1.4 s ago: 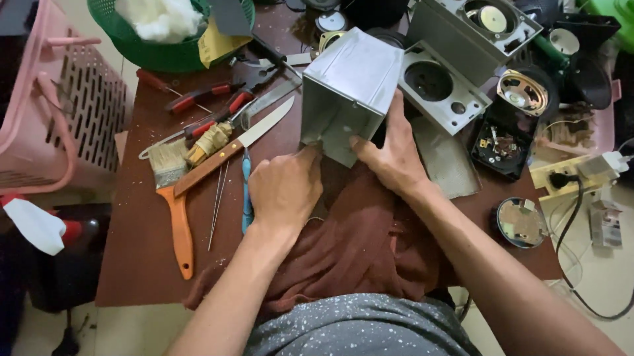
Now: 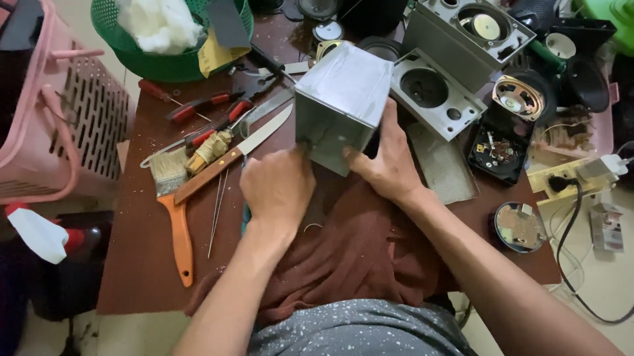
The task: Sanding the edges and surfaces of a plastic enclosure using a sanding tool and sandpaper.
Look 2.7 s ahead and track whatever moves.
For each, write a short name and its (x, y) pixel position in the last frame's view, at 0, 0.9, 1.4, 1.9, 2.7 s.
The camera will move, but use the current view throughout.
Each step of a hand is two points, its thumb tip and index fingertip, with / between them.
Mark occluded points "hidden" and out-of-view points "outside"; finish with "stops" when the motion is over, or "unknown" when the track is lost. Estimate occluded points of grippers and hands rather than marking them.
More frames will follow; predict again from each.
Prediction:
left hand: (307, 180)/(300, 180) (303, 159)/(299, 167) (302, 156)/(301, 168) (298, 162)/(300, 168) (302, 161)/(303, 169)
right hand: (343, 147)/(368, 94) (335, 155)/(365, 88) stops

